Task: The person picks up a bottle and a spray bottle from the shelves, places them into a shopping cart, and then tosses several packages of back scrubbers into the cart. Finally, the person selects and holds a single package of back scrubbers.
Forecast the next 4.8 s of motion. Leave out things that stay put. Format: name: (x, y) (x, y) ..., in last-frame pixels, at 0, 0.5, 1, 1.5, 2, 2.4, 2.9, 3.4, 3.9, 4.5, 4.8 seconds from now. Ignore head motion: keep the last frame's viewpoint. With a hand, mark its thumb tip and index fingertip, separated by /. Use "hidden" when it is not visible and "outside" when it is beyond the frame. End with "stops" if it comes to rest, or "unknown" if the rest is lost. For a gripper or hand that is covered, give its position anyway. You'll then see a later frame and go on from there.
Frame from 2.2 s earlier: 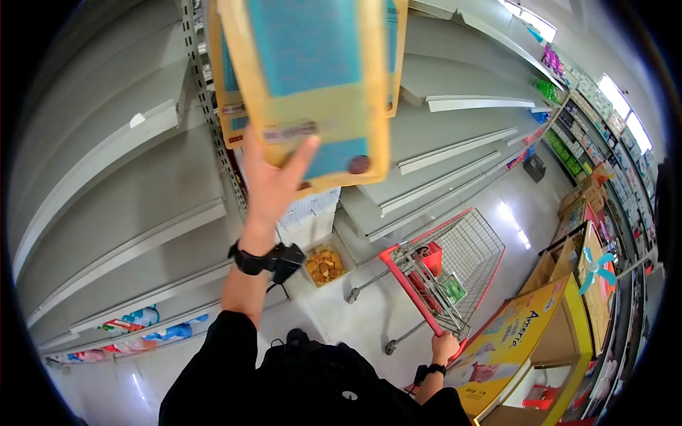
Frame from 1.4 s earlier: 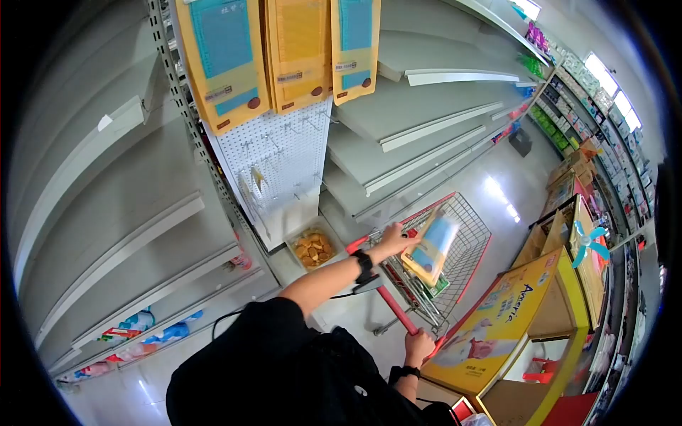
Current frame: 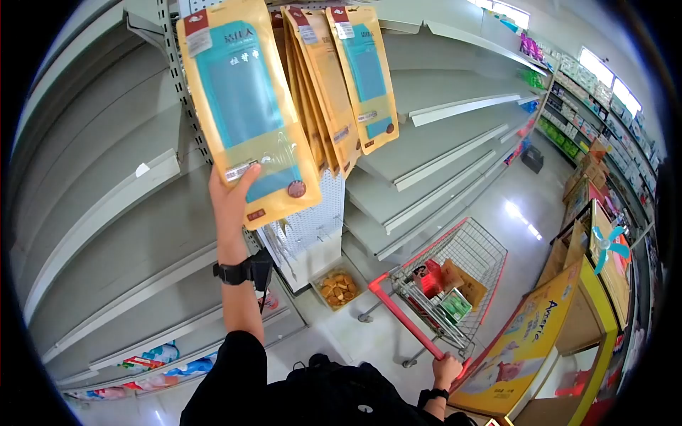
red-handled wire shopping cart: (448, 285) (462, 300) (448, 285) stops
blue back scrubber in yellow package: (247, 109) (469, 206) (448, 272) (448, 272) (448, 272) (448, 272) (448, 272) (448, 272) (448, 272) hidden hidden
blue back scrubber in yellow package: hidden (239, 92) (239, 92) (244, 91) (252, 79) (495, 268) (457, 308) stops
white and yellow plastic packet: (280, 238) (280, 238) (280, 238) (280, 238) (280, 238) (280, 238) (282, 233) (290, 244) (293, 260) (447, 232) (442, 275)
left hand: (255, 166)/(242, 152) (438, 266)/(439, 233) (376, 216)/(362, 202) (251, 136)/(235, 134) (253, 162)/(243, 172) (460, 279)/(456, 265) (298, 242)/(279, 243) (280, 238)/(277, 244) (277, 244)/(279, 234) (424, 223)/(410, 217) (309, 226)/(294, 227)

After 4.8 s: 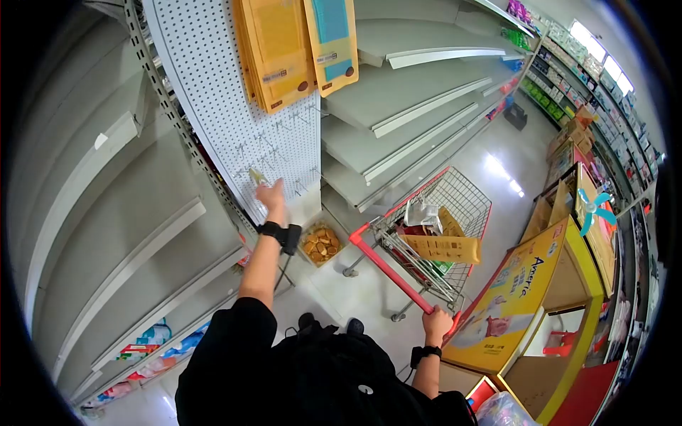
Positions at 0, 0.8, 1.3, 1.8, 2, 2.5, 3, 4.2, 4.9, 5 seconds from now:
small yellow packet: (257, 177) (257, 192) (344, 201) hidden hidden hidden hidden hidden hidden hidden
bunch of yellow back scrubber packages: (275, 38) (275, 38) (275, 38) (275, 38) (274, 30) (279, 29) (296, 36) (450, 216) stops
left hand: (283, 179)/(268, 181) (255, 185)/(251, 193) (333, 196)/(332, 197) (305, 121)/(283, 110) (269, 64)/(231, 67) (286, 66)/(276, 59) (281, 72)/(276, 60) (355, 153)/(347, 147) (324, 48)/(278, 49) (326, 43)/(287, 40)

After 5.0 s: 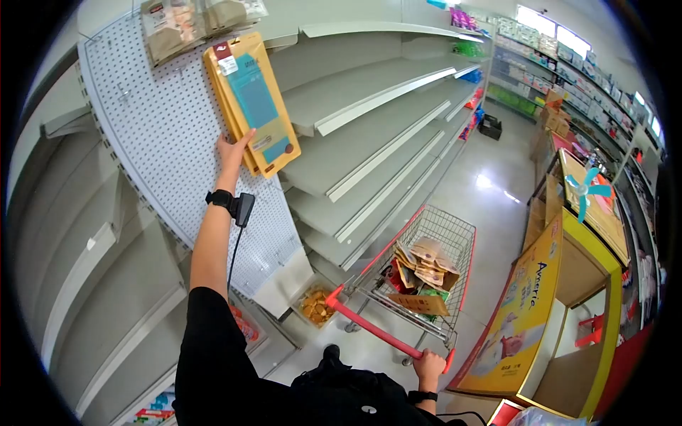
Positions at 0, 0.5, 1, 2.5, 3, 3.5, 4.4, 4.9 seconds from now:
red-handled wire shopping cart: (418, 275) (413, 269) (412, 271) (413, 270) (415, 268) (423, 280) (430, 270) (428, 287)
bunch of blue back scrubber packages: (254, 103) (255, 98) (266, 107) (436, 232) stops
blue back scrubber in yellow package: hidden hidden (218, 101) (241, 97) (302, 93) (429, 268) (418, 277) (418, 277)
left hand: (254, 130)/(226, 132) (263, 127)/(250, 120) (261, 133)/(250, 124) (250, 132)/(240, 131) (293, 133)/(290, 135) (398, 263)/(394, 230) (371, 320)/(367, 317) (366, 342)/(364, 335)
right hand: (419, 357)/(424, 359) (419, 357)/(424, 358) (419, 357)/(424, 359) (420, 356)/(424, 358) (420, 356)/(424, 358) (421, 357)/(424, 358) (434, 348)/(437, 349) (432, 365)/(434, 365)

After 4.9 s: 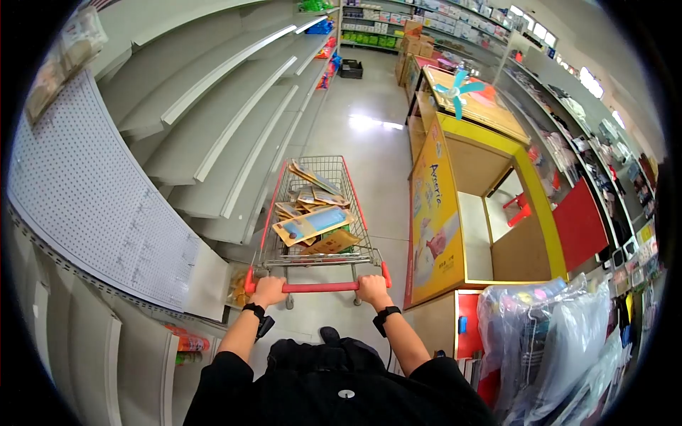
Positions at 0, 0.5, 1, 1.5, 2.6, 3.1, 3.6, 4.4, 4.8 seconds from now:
red-handled wire shopping cart: (315, 218) (312, 281) (311, 357) outside outside hidden hidden hidden hidden
left hand: (286, 292)/(282, 287) (273, 354)/(268, 350) (266, 409)/(260, 405) outside outside unknown
right hand: (359, 286)/(362, 286) (358, 355)/(362, 354) (350, 409)/(353, 408) outside outside unknown

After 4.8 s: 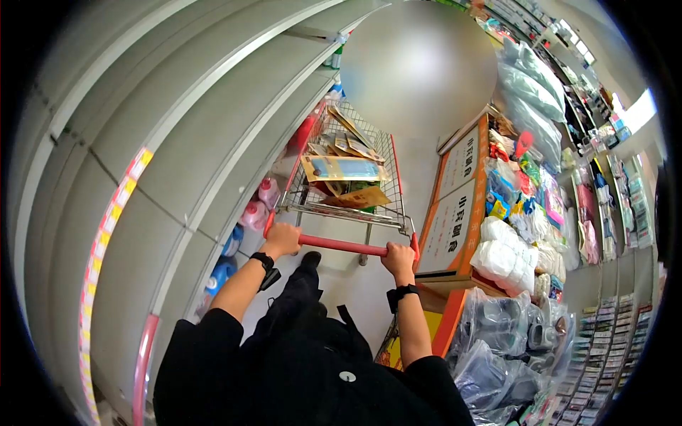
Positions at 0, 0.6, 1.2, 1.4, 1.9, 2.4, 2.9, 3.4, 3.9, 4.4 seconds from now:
red-handled wire shopping cart: (347, 173) (295, 282) (273, 386) (275, 410) outside outside outside outside hidden hidden
left hand: (298, 245)/(296, 239) (260, 347)/(256, 342) (229, 410)/(227, 406) (228, 423)/(225, 419) outside outside outside outside unknown
right hand: (386, 253)/(390, 254) (350, 356)/(355, 358) outside outside outside outside outside outside unknown

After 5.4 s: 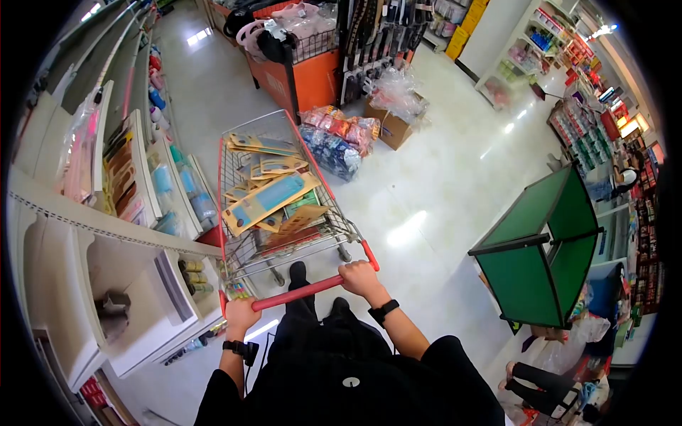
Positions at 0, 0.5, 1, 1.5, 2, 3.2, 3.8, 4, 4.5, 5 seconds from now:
red-handled wire shopping cart: (275, 200) (362, 226) (438, 229) (486, 200) (509, 154) (550, 113) (561, 106) (562, 103) (565, 97) (568, 92)
left hand: (259, 305)/(255, 305) (293, 325)/(287, 325) (351, 290)/(348, 287) (410, 229)/(409, 224) (460, 176)/(458, 174) (529, 115)/(527, 114) (544, 104)/(543, 104) (548, 103)/(546, 102) (554, 95)/(552, 95) (559, 91)/(558, 91)
right hand: (345, 276)/(348, 275) (384, 334)/(389, 335) (425, 326)/(428, 327) (464, 281)/(466, 284) (503, 228)/(506, 232) (551, 151)/(553, 153) (564, 133)/(565, 135) (566, 129)/(567, 131) (569, 119)/(570, 121) (572, 111)/(573, 113)

